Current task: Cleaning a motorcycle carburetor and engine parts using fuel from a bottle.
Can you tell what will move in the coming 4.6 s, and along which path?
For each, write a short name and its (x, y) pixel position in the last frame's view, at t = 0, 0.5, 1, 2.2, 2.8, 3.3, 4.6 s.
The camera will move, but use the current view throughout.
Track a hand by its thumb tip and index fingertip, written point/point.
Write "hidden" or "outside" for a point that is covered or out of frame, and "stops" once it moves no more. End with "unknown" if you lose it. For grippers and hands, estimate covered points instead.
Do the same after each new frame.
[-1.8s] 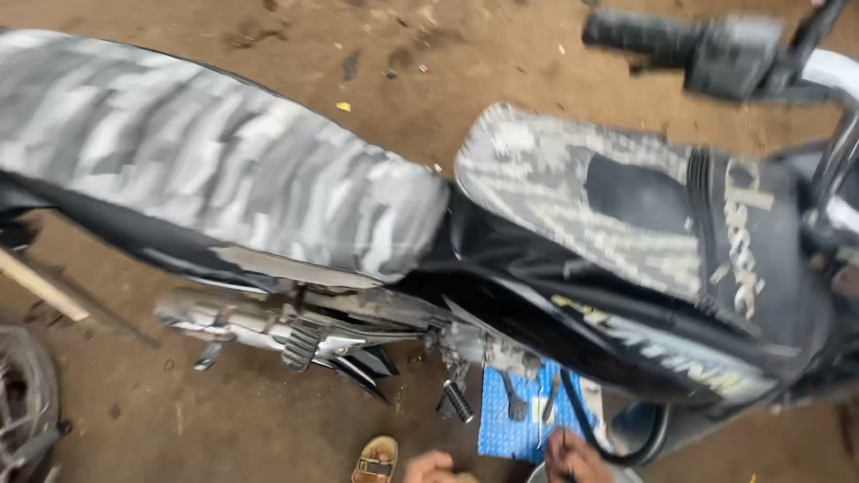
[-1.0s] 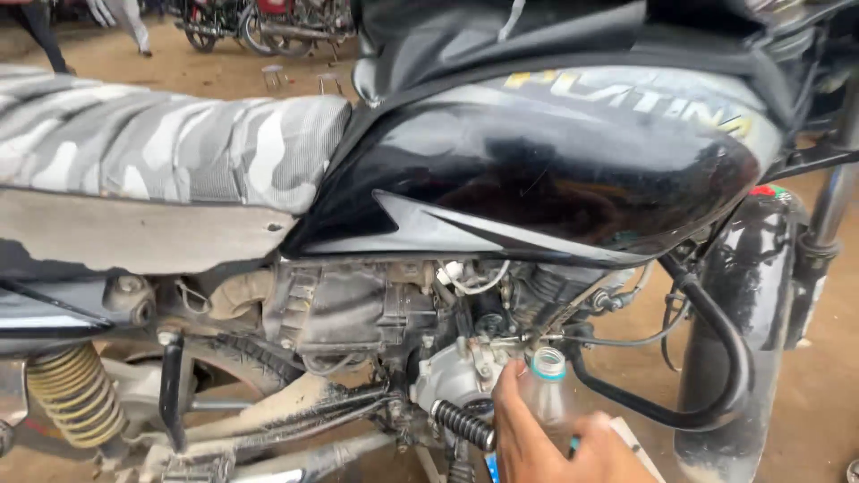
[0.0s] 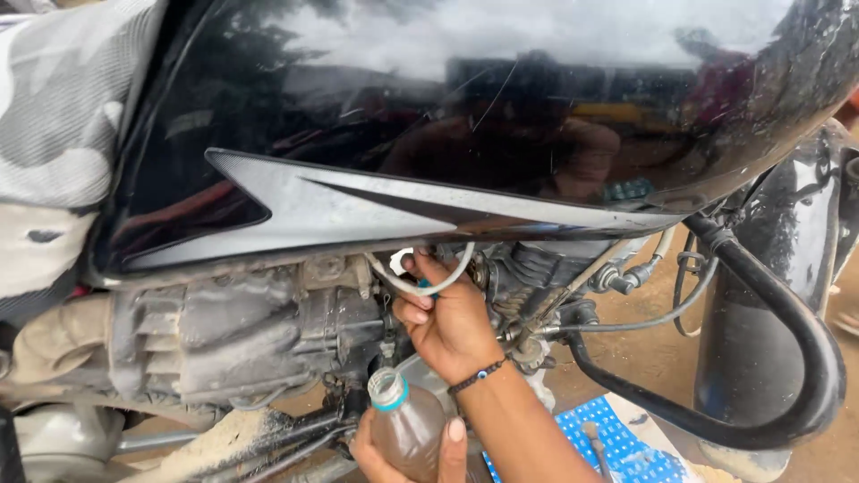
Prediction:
clear plastic bottle with teal neck ring: (408, 432) (405, 417) (403, 402) (423, 356) (425, 350) (414, 359) (423, 365)
teal bottle cap: (424, 286) (465, 277) hidden hidden hidden hidden hidden
right hand: (425, 254)/(422, 257) (423, 252)/(440, 236) (436, 225)/(443, 221) (419, 261)/(399, 262) (413, 272)/(399, 283) (407, 279)/(406, 303) (410, 282)/(409, 309)

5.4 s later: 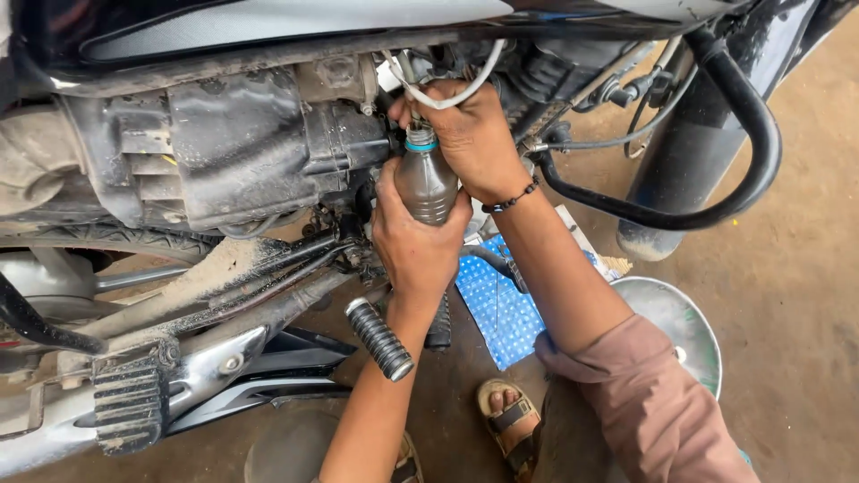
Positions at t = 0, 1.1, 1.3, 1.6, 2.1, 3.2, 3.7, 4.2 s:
right hand: (410, 92)/(404, 118) (408, 90)/(399, 108) (410, 88)/(402, 104) (405, 89)/(398, 116) (400, 95)/(389, 112) (418, 77)/(399, 103) (421, 79)/(404, 98) (410, 89)/(395, 110)

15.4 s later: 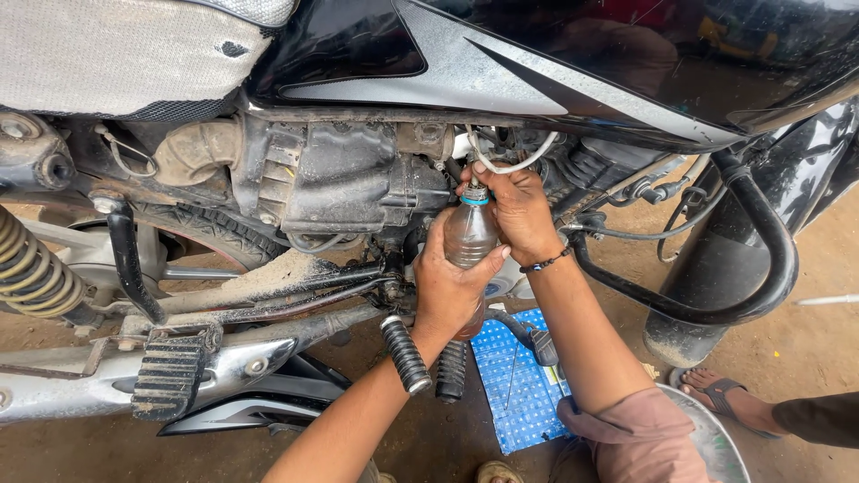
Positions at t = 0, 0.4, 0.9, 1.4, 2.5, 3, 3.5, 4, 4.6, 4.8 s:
right hand: (478, 166)/(465, 177) (479, 166)/(468, 179) (477, 164)/(468, 180) (485, 155)/(474, 177) (488, 154)/(472, 174) (489, 153)/(473, 174) (488, 159)/(470, 175) (484, 159)/(474, 175) (483, 160)/(471, 175) (473, 165)/(464, 178)

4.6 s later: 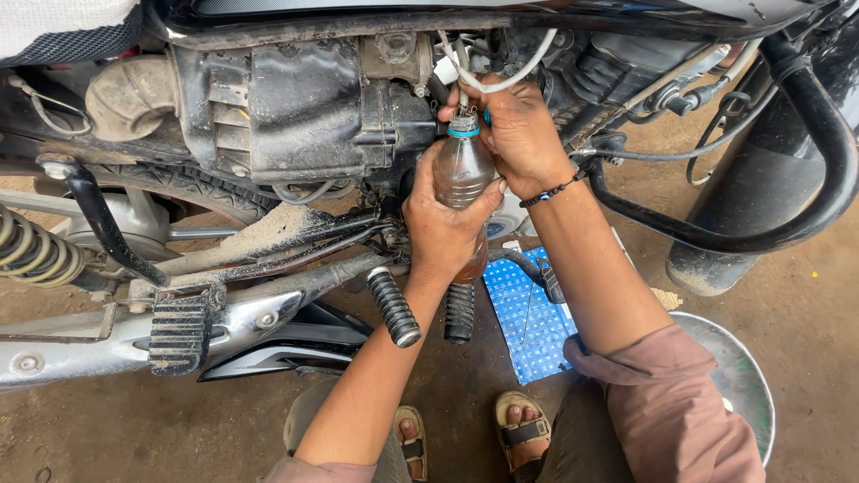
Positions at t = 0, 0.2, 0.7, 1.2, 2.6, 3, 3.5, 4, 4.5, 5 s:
right hand: (470, 77)/(457, 96) (459, 84)/(450, 100) (457, 87)/(446, 104) (459, 86)/(446, 105) (464, 89)/(456, 97) (469, 94)/(460, 104) (465, 91)/(452, 97) (457, 91)/(446, 107) stops

